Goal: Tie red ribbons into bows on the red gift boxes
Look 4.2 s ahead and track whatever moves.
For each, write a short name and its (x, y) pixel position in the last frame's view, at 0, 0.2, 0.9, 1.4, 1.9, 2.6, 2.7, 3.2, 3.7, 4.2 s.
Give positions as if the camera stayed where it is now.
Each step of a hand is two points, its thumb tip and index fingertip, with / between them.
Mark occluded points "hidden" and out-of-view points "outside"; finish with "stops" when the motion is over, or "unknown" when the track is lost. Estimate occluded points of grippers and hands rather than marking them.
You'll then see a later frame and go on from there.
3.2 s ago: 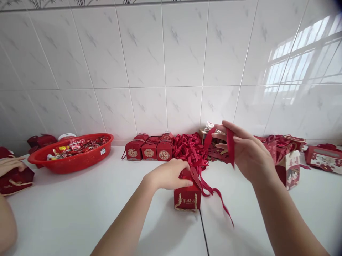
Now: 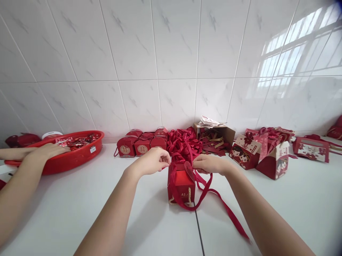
red gift box with gold rope handle: (182, 186) (182, 186) (181, 186) (180, 186) (177, 188) (177, 189) (175, 188) (176, 190) (180, 187) (180, 187)
long red satin ribbon: (192, 208) (193, 208) (189, 209) (187, 209) (184, 216) (170, 221) (170, 218) (231, 160) (218, 205) (217, 201)
left hand: (169, 165)/(169, 168) (163, 163)/(168, 168) (181, 169)/(183, 172) (179, 167)/(179, 169) (175, 155)/(172, 161) (175, 175)/(163, 173) (174, 177)/(163, 176) (172, 178)/(165, 176) (162, 180)/(159, 173) (156, 196)/(152, 189)
right hand: (195, 169)/(203, 168) (193, 169)/(202, 167) (190, 171)/(195, 173) (188, 165)/(190, 169) (185, 161)/(176, 160) (186, 168)/(184, 173) (185, 163)/(183, 167) (333, 120)/(326, 120) (246, 212)/(241, 215) (241, 205)/(240, 202)

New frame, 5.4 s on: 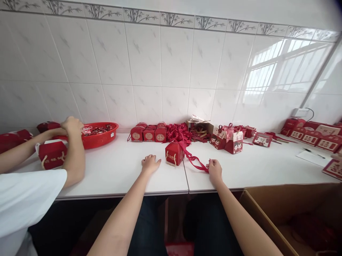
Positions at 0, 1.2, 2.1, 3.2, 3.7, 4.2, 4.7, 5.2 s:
red gift box with gold rope handle: (175, 154) (175, 154) (175, 154) (174, 153) (174, 153) (175, 153) (175, 154) (182, 160)
long red satin ribbon: (195, 162) (196, 163) (195, 160) (195, 164) (194, 162) (189, 159) (181, 151) (177, 144)
left hand: (159, 161)/(156, 158) (159, 161)/(156, 158) (164, 150)/(161, 146) (175, 145)/(177, 146) (172, 140)/(168, 136) (172, 140)/(173, 137) (173, 142)/(175, 140) (179, 147)/(179, 144)
right hand: (209, 159)/(208, 160) (210, 158)/(208, 162) (208, 158)/(207, 162) (209, 160)/(210, 163) (206, 157)/(207, 162) (198, 145)/(198, 149) (177, 137)/(177, 141) (178, 144)/(177, 147)

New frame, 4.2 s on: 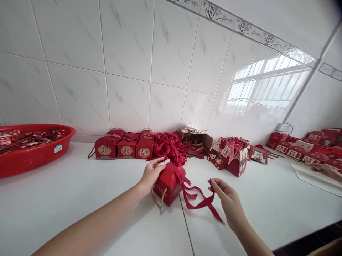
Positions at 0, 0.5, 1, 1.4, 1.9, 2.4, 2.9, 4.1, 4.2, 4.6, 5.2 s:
red gift box with gold rope handle: (168, 184) (169, 188) (183, 201) (183, 202) (181, 203) (180, 202) (179, 204) (179, 204) (179, 204) (179, 204) (177, 202)
long red satin ribbon: (197, 204) (184, 190) (176, 175) (176, 175) (175, 174) (186, 183) (177, 182) (190, 187) (190, 187) (192, 190) (195, 196)
left hand: (167, 164)/(166, 158) (167, 168)/(169, 162) (179, 181)/(175, 169) (171, 175)/(176, 170) (174, 173)/(180, 178) (171, 174)/(173, 182) (159, 163)/(158, 167) (168, 180)/(161, 177) (169, 180)/(161, 179) (171, 181)/(162, 189) (174, 188)/(161, 193)
right hand: (212, 180)/(209, 184) (176, 163)/(175, 169) (177, 174)/(175, 180) (177, 174)/(179, 174) (175, 176)/(176, 177) (184, 166)/(184, 169) (200, 182)/(197, 189) (215, 195)/(220, 199) (219, 195)/(223, 200) (217, 205)/(225, 213) (214, 208)/(217, 209)

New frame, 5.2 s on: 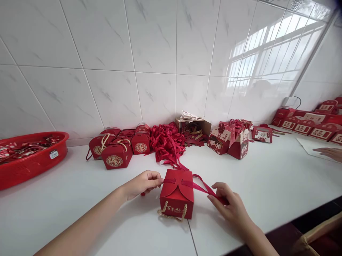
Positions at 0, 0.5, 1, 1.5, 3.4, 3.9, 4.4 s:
long red satin ribbon: (191, 185) (192, 180) (193, 181) (193, 181) (179, 170) (174, 178) (168, 186)
left hand: (166, 180)/(154, 186) (156, 176)/(148, 180) (158, 208)/(144, 229) (166, 226)/(169, 220) (156, 165)/(154, 165) unknown
right hand: (211, 195)/(214, 196) (218, 188)/(220, 182) (202, 214)/(198, 216) (206, 211)/(203, 209) unknown

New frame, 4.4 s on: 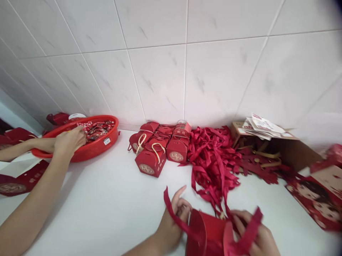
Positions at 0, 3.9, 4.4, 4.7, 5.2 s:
long red satin ribbon: (206, 240) (237, 245) stops

